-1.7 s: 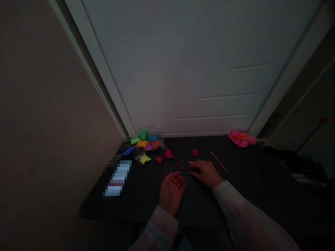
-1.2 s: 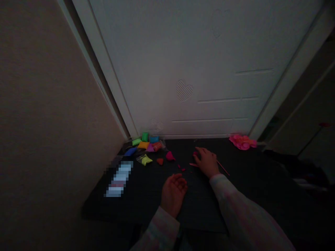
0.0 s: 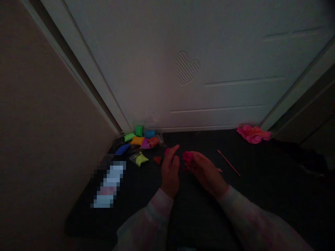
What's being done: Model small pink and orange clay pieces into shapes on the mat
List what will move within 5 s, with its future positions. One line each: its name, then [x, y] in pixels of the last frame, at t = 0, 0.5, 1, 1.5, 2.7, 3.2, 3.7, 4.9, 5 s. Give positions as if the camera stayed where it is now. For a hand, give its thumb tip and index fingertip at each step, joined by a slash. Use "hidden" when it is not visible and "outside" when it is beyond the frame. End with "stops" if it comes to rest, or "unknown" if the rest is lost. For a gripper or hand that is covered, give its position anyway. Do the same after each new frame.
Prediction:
small magenta clay ball: [187, 157] [188, 158] [189, 152] [188, 152] [169, 155] [181, 161] [196, 151] [194, 154] [195, 155]
left hand: [177, 155]/[179, 147] [192, 165]/[189, 153] [187, 160]/[186, 154] [185, 159]/[185, 150] [155, 149]/[169, 140] [165, 148]/[179, 143] [182, 153]/[180, 145] [196, 173]/[199, 173] [195, 173]/[199, 173]
right hand: [193, 156]/[188, 154] [194, 157]/[189, 156] [194, 156]/[195, 151] [194, 156]/[194, 151] [212, 144]/[208, 136] [183, 169]/[181, 157] [195, 155]/[194, 148] [197, 153]/[194, 151] [199, 151]/[196, 148]

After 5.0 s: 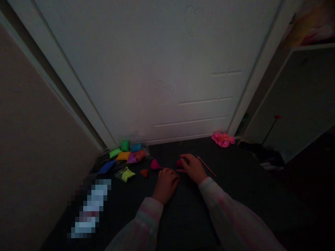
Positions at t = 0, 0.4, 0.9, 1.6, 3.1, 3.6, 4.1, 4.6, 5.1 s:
left hand: [180, 180]/[183, 180] [180, 178]/[182, 178] [178, 177]/[179, 177] [178, 176]/[179, 177] [172, 168]/[171, 165] [172, 168]/[172, 165] [174, 169]/[173, 169] [169, 165]/[173, 167] [165, 164]/[169, 165]
right hand: [182, 159]/[179, 157] [226, 147]/[229, 141] [220, 147]/[224, 140] [222, 150]/[220, 147] [183, 164]/[181, 155] [220, 147]/[223, 141] [214, 147]/[216, 141] [171, 171]/[167, 166] [176, 166]/[176, 165]

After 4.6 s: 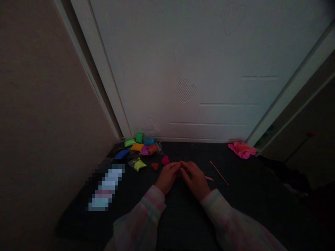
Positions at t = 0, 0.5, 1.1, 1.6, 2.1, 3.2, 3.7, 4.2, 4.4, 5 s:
left hand: [181, 163]/[184, 166] [177, 161]/[180, 163] [179, 165]/[180, 166] [178, 166]/[179, 168] [176, 165]/[177, 166] [177, 165]/[178, 168] stops
right hand: [182, 169]/[179, 163] [188, 165]/[187, 165] [187, 167]/[185, 166] [187, 194]/[184, 193] [188, 195]/[185, 187] [189, 203]/[186, 189] [189, 202]/[188, 187] [187, 206]/[185, 188] [189, 203]/[188, 186] [189, 202]/[188, 185]

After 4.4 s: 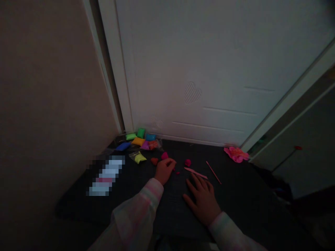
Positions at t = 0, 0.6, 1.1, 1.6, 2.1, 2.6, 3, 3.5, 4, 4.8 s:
orange clay lump: [154, 161] [154, 161] [154, 161] [154, 161] [154, 161] [154, 161] [154, 161] [154, 161] [161, 163] [173, 166]
left hand: [175, 162]/[177, 165] [176, 162]/[177, 165] [175, 162]/[177, 165] [175, 162]/[177, 165] [176, 162]/[177, 164] [176, 162]/[177, 165] [176, 162]/[177, 165] [176, 162]/[177, 164] [165, 157]/[167, 159] [173, 168]/[172, 161]
right hand: [184, 197]/[184, 182] [184, 196]/[184, 181] [185, 195]/[185, 180] [184, 196]/[184, 180] [183, 198]/[182, 181] [182, 198]/[182, 181] [183, 197]/[183, 180] [191, 188]/[190, 176] [185, 182]/[184, 182] [178, 171]/[176, 170]

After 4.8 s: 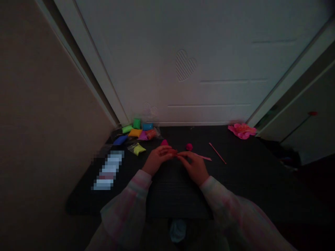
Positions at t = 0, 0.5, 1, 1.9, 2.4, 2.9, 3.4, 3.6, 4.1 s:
left hand: [173, 156]/[172, 148] [177, 156]/[176, 152] [174, 150]/[173, 147] [180, 158]/[179, 150] [176, 153]/[177, 155] [178, 155]/[180, 152] [171, 148]/[177, 150] [169, 146]/[171, 149] [146, 140]/[148, 155]
right hand: [179, 158]/[177, 156] [178, 158]/[180, 152] [178, 155]/[176, 155] [180, 153]/[177, 153] [177, 158]/[173, 153] [182, 151]/[182, 149] [173, 161]/[170, 157] [170, 165]/[166, 155] [175, 162]/[170, 159]

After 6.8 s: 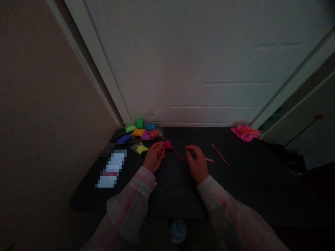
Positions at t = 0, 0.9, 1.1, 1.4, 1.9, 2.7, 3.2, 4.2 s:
small magenta clay ball: [192, 147] [192, 147] [192, 147] [192, 147] [192, 147] [192, 147] [192, 147] [182, 149]
left hand: [163, 143]/[163, 144] [165, 145]/[162, 141] [165, 144]/[164, 143] [155, 139]/[158, 151] [163, 143]/[161, 143] [160, 140]/[162, 149] [155, 139]/[157, 152] [184, 160]/[180, 164]
right hand: [188, 153]/[185, 149] [189, 152]/[186, 149] [189, 153]/[185, 149] [189, 152]/[186, 149] [189, 152]/[186, 149] [189, 152]/[185, 149] [204, 144]/[202, 141] [185, 148]/[182, 145]

